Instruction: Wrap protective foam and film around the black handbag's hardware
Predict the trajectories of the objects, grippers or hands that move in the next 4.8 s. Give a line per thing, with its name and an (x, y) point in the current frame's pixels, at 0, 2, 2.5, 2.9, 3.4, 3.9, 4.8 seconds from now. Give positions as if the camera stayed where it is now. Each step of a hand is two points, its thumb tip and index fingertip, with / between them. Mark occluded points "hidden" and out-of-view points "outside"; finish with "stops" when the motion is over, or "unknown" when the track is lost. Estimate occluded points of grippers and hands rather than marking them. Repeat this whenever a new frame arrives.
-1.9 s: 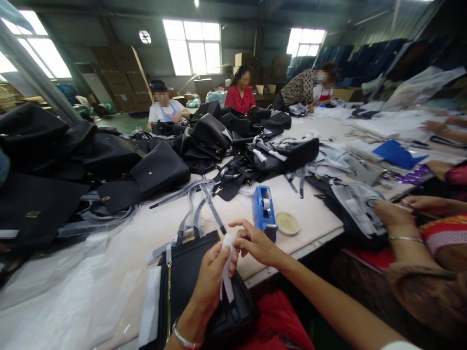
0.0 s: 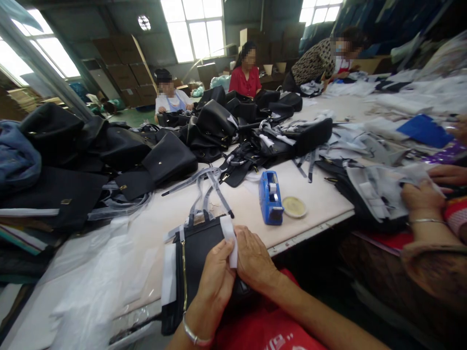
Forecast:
black handbag with film-wrapped straps: (204, 267) (207, 256) (208, 258) (208, 260) (216, 253) (215, 264) (208, 259)
white foam strip: (229, 240) (240, 227) (237, 232) (234, 235) (239, 237) stops
left hand: (237, 239)/(240, 232) (246, 257)/(249, 254) unknown

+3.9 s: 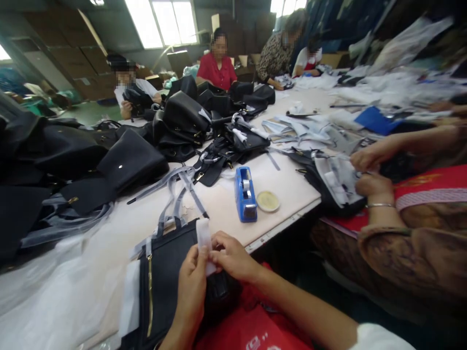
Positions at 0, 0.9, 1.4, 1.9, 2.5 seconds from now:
black handbag with film-wrapped straps: (179, 282) (171, 277) (170, 274) (169, 283) (172, 281)
left hand: (210, 247)/(213, 243) (208, 246)/(215, 255) stops
right hand: (211, 255)/(214, 255) (251, 197)/(253, 205) (250, 211)/(251, 217) (216, 240)/(214, 243) (215, 246)/(199, 221)

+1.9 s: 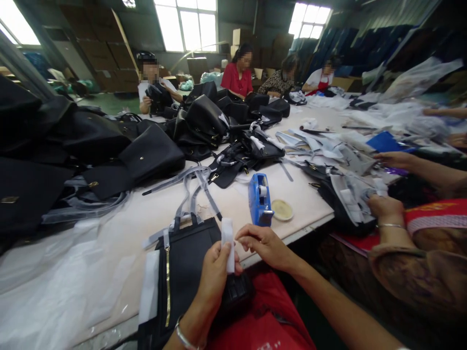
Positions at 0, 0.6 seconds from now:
right hand: (243, 239)/(239, 242) (238, 245)/(224, 219)

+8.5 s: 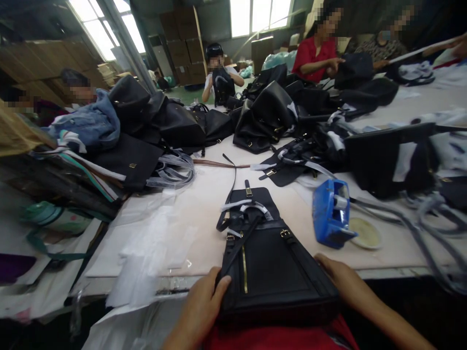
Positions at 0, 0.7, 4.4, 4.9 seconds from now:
black handbag with gold zipper and buckles: (270, 262) (266, 260) (264, 239) (271, 266)
left hand: (228, 278)/(229, 275) (214, 236)/(214, 243) (240, 256)/(235, 253) (221, 250)/(220, 255)
right hand: (314, 263)/(313, 266) (254, 217)/(249, 218) unknown

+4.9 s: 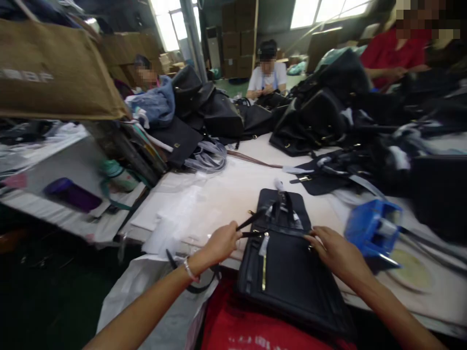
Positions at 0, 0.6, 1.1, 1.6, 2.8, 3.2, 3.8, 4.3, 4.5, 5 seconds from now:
black handbag with gold zipper and buckles: (288, 267) (292, 271) (291, 274) (292, 270) (286, 260) (283, 258) (283, 258) (283, 258) (286, 259) (286, 261)
clear plastic film sleeve: hidden hidden hidden hidden hidden (233, 221) (211, 238) (207, 239) (197, 242) (194, 238)
left hand: (245, 235)/(243, 239) (246, 228)/(248, 236) (246, 230)/(244, 230) (212, 222)/(211, 214) unknown
right hand: (310, 240)/(309, 236) (272, 200)/(270, 200) (278, 213)/(258, 196) (269, 218)/(251, 207) (304, 220)/(304, 221) (457, 300)/(428, 275) (215, 241)/(217, 235) (211, 238)/(215, 237) (221, 224)/(219, 221) (216, 219)/(213, 219)

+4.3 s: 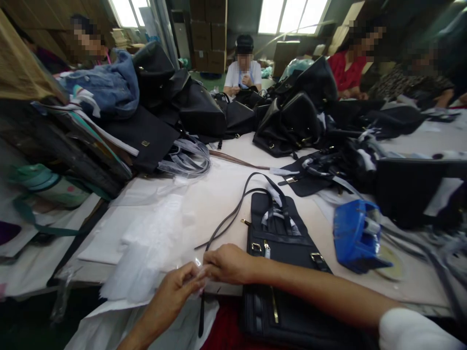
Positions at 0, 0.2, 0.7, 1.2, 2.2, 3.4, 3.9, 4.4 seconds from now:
black handbag with gold zipper and buckles: (288, 277) (292, 274) (292, 277) (288, 270) (279, 247) (296, 277) stops
clear plastic film sleeve: (199, 271) (185, 278) (181, 274) (166, 269) (183, 280) (188, 278) stops
left hand: (202, 277)/(198, 287) (186, 271)/(181, 288) (179, 267)/(176, 283) (164, 260)/(164, 270) (187, 282)/(185, 288) (188, 272)/(190, 277) (191, 274)/(189, 282) (190, 272)/(188, 277)
right hand: (205, 269)/(209, 265) (214, 245)/(210, 241) (207, 238)/(202, 238) (221, 225)/(212, 223) (226, 253)/(222, 250) (237, 265)/(243, 264) (235, 256)/(239, 256) (238, 260)/(242, 261)

